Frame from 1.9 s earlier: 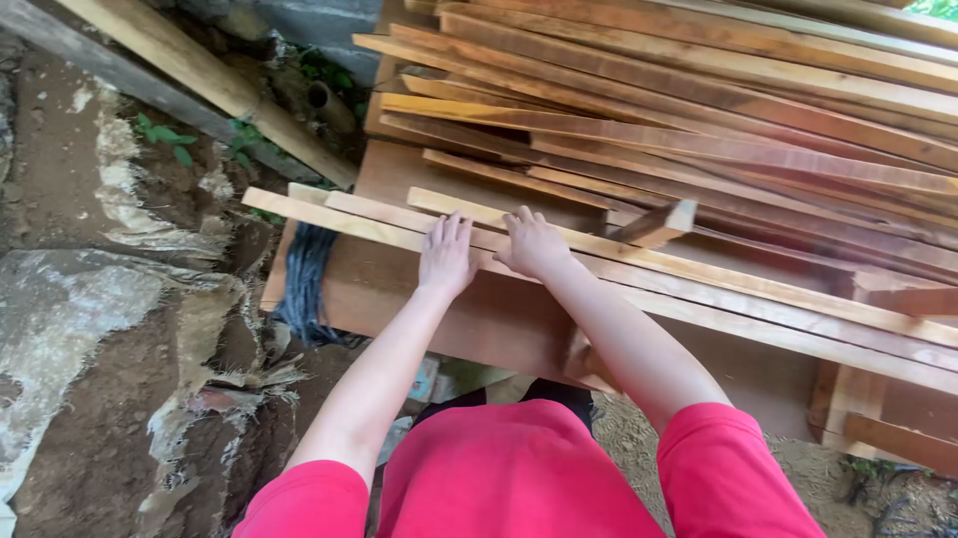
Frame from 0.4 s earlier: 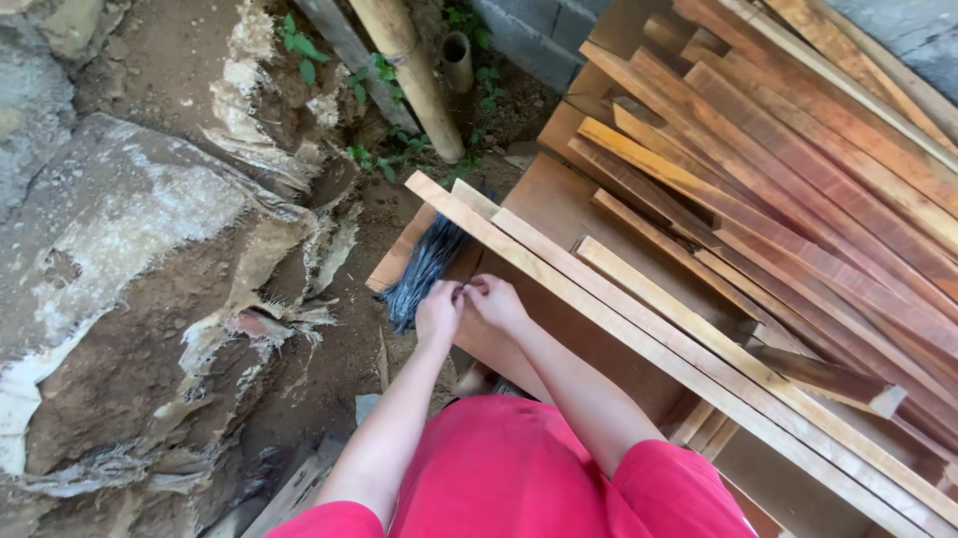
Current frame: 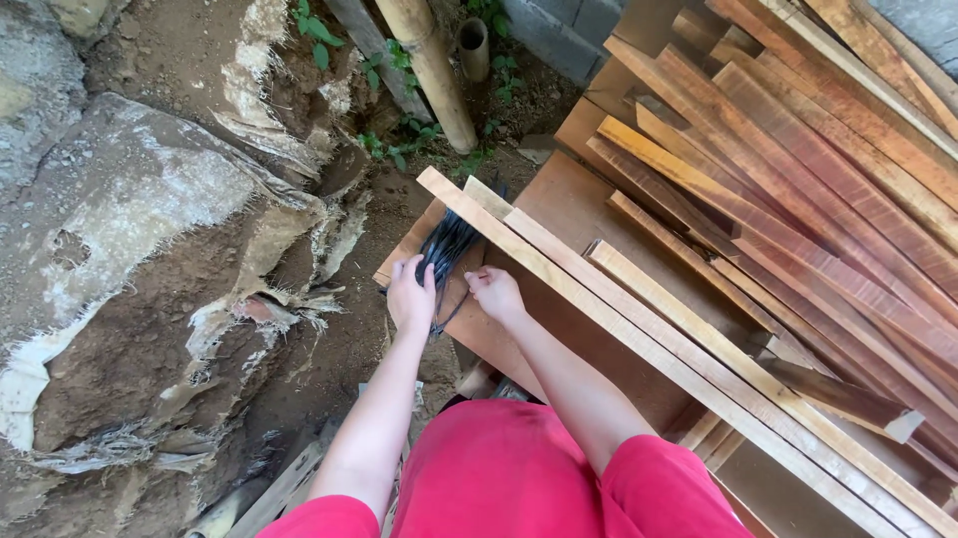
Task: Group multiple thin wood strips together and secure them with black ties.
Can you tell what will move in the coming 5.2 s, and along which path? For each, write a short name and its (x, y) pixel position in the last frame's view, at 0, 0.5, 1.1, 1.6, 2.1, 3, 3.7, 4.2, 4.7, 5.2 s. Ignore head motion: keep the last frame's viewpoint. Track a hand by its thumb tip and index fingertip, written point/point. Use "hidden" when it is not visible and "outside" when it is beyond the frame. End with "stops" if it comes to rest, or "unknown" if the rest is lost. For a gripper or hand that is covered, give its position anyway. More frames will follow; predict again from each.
black plastic tie strip: (458, 303) (448, 281) (565, 326) (764, 419) (730, 384) (708, 409) (710, 399) (688, 394) (692, 379) (685, 355)
left hand: (433, 267)/(424, 258) (451, 285)/(450, 281) (484, 310)/(484, 307) (582, 346)/(583, 343) (625, 350)/(646, 352) (665, 378)/(644, 380) (666, 402)/(654, 395) (661, 404)/(646, 401) (645, 410)/(636, 409) (645, 421)/(641, 417)
right hand: (468, 278)/(472, 278) (448, 271)/(452, 268) (571, 273)/(565, 284) (738, 314)/(730, 304) (727, 314)/(714, 334) (737, 367)/(733, 352) (735, 398)/(731, 382) (733, 387)/(744, 379) (737, 380)/(737, 368) (741, 374)/(733, 367)

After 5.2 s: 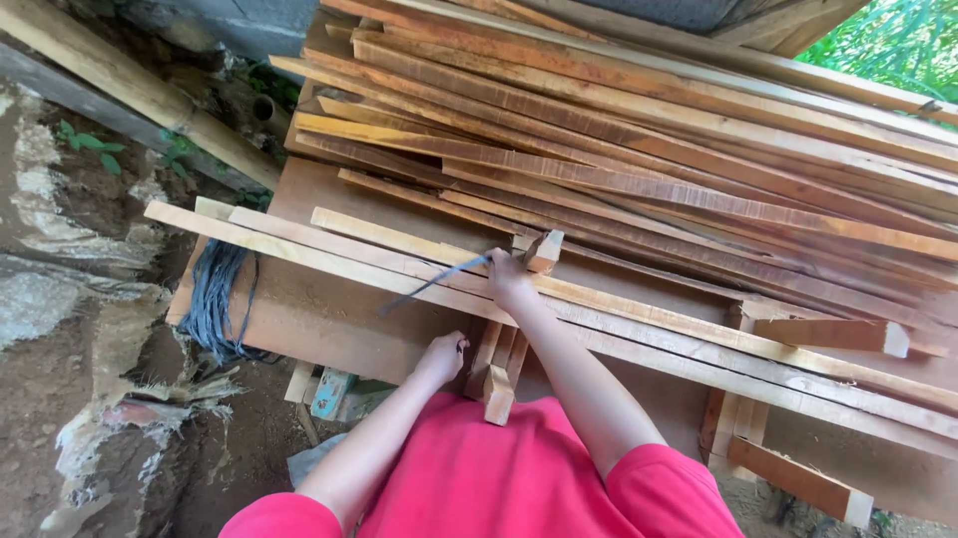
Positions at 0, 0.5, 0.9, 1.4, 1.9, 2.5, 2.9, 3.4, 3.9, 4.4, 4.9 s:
black plastic tie strip: (457, 271) (481, 255) (466, 255) (467, 269) (457, 263) (463, 233) (480, 277) (482, 276) (482, 271) stops
left hand: (462, 344)/(465, 344) (467, 347)/(468, 353) (482, 293)/(485, 291) (477, 271)/(479, 282) (470, 268)/(477, 270) (489, 332)/(494, 329) (489, 254)/(487, 250) (487, 239)/(490, 239) (464, 280)/(463, 287) (473, 261)/(473, 266) (482, 269)/(481, 260)
right hand: (489, 262)/(486, 260) (489, 252)/(483, 252) (466, 253)/(469, 260) (494, 274)/(474, 250) (485, 273)/(474, 259) (480, 252)/(482, 253) (482, 262)/(480, 260) (484, 260)/(486, 268) (483, 251)/(489, 263) stops

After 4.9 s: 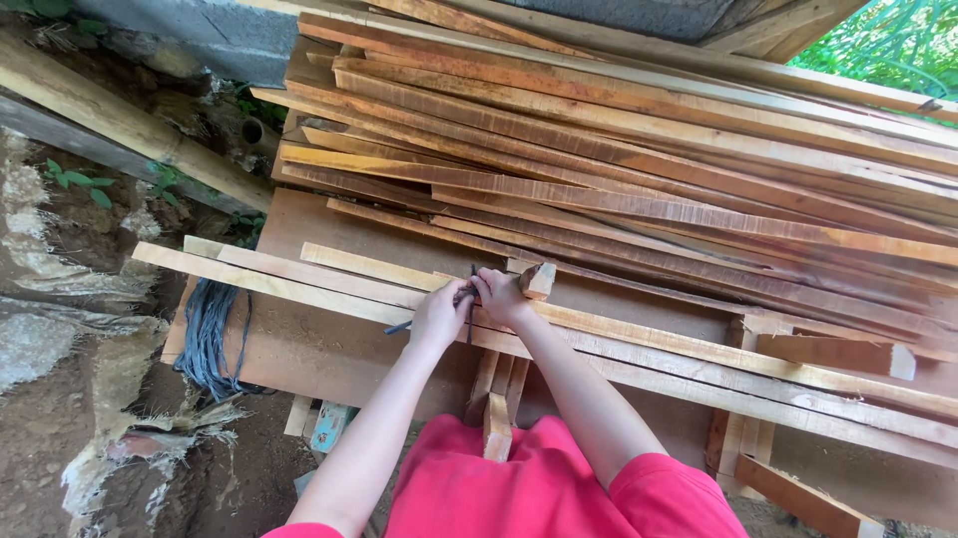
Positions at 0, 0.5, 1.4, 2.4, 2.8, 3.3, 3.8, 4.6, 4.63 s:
right hand: (471, 278)/(480, 292) (471, 276)/(476, 281) (481, 314)/(486, 305) (491, 296)/(489, 297) (485, 304)/(483, 300) (481, 308)/(484, 301) (497, 316)/(485, 298) (485, 305)/(483, 308) (485, 302)/(482, 308)

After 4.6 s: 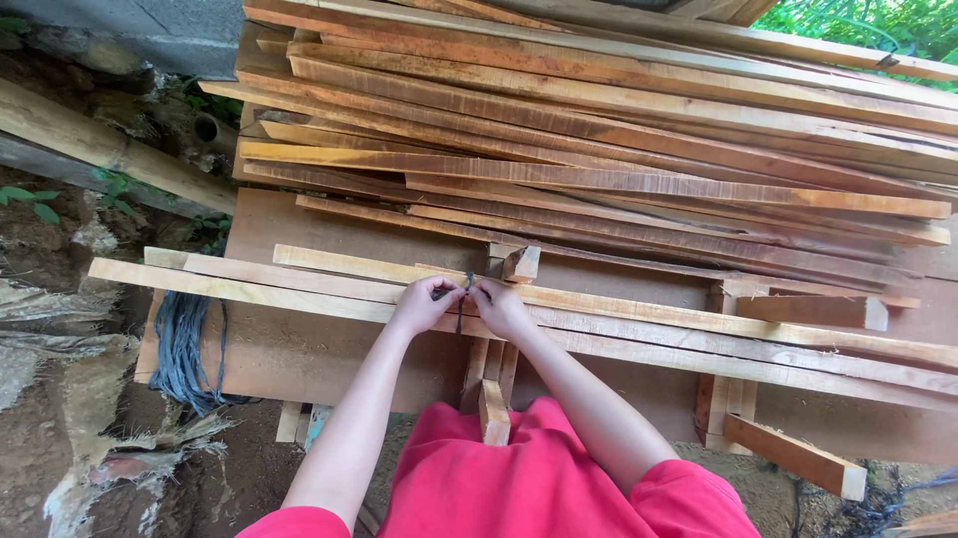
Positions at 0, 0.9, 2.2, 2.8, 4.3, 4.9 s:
black plastic tie strip: (463, 296) (465, 293) (464, 286) (461, 287) (440, 239) (453, 267)
left hand: (462, 298)/(461, 294) (457, 311)/(460, 325) (458, 297)/(471, 310) (456, 307)/(463, 328) (446, 243)/(456, 253) (446, 240)/(457, 254)
right hand: (471, 293)/(468, 299) (474, 260)/(468, 279) (462, 243)/(460, 268) (464, 272)/(473, 265) (461, 248)/(466, 258) (460, 261)/(462, 263)

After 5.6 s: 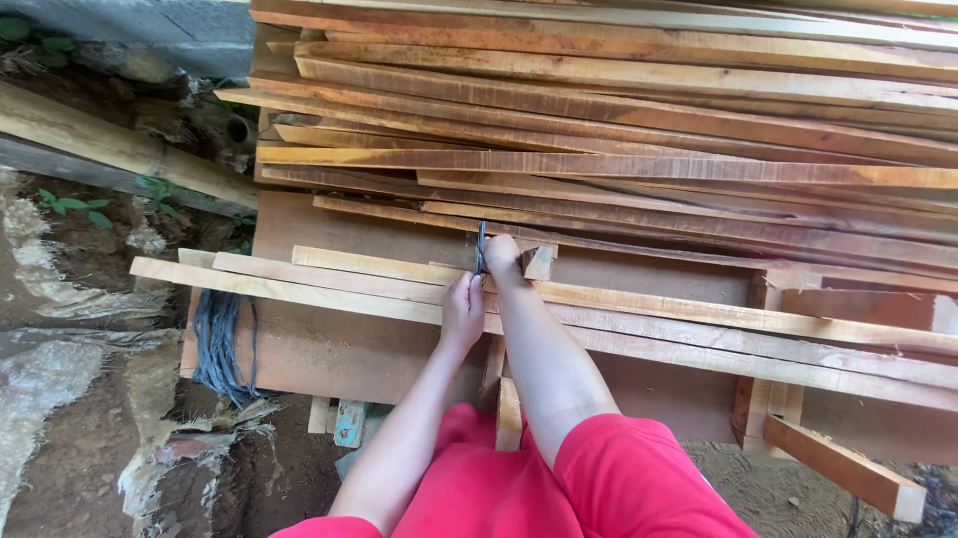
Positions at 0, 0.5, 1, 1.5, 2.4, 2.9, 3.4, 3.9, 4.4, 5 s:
black plastic tie strip: (481, 265) (483, 265) (486, 272) (487, 283) (482, 272) (472, 302) (470, 294) stops
left hand: (480, 275)/(480, 296) (480, 274)/(480, 295) (497, 298)/(488, 304) (501, 299)/(495, 301) (491, 303)/(492, 298) (422, 317)/(450, 287) (461, 302)/(453, 301) (454, 297)/(452, 297) (460, 297)/(464, 317) (444, 282)/(456, 262)
right hand: (490, 243)/(494, 251) (489, 244)/(496, 254) (487, 244)/(492, 253) (483, 240)/(484, 253) (481, 268)/(483, 271) (475, 268)/(477, 272) (473, 266)/(476, 271) (473, 265)/(477, 271) (481, 258)/(486, 265) (480, 258)/(488, 270)

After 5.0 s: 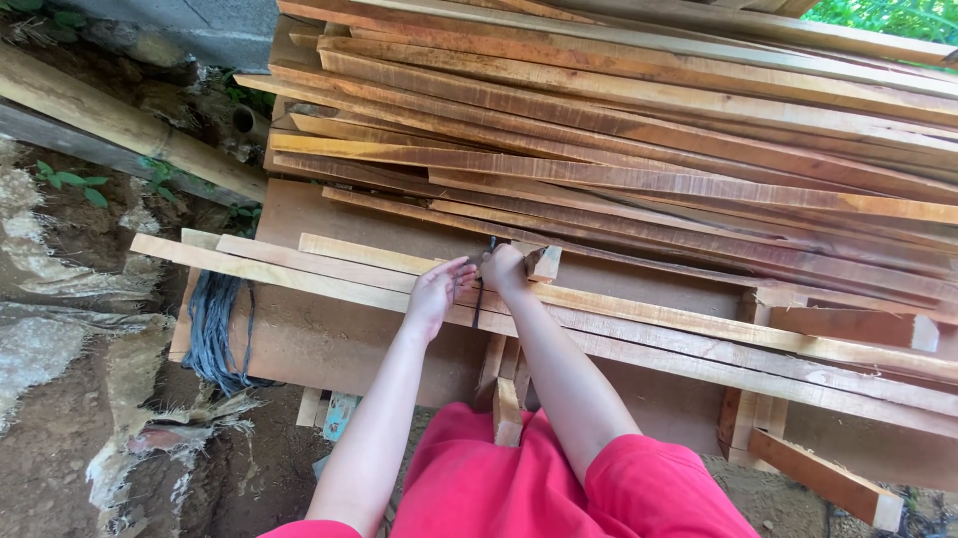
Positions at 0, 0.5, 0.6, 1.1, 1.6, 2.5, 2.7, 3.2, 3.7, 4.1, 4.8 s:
black plastic tie strip: (479, 288) (475, 279) (476, 279) (479, 272) (483, 263) (476, 262) (480, 263) (483, 271) (488, 272) (472, 268) (476, 271)
left hand: (454, 274)/(467, 255) (475, 277)/(465, 282) (470, 274)/(467, 269) (464, 243)/(464, 262) (467, 217)/(473, 227) (480, 254)/(474, 261) (476, 274)/(476, 287) (488, 293)/(483, 297) (486, 295)/(479, 297) (467, 268)/(477, 281) (459, 269)/(472, 283)
right hand: (486, 255)/(493, 267) (486, 254)/(492, 265) (487, 254)/(493, 266) (483, 249)/(482, 262) (493, 247)/(485, 257) (489, 245)/(485, 260) (491, 241)/(492, 253) (492, 239)/(495, 245) (489, 237)/(492, 244) (481, 239)/(477, 249) (483, 273)/(490, 273)

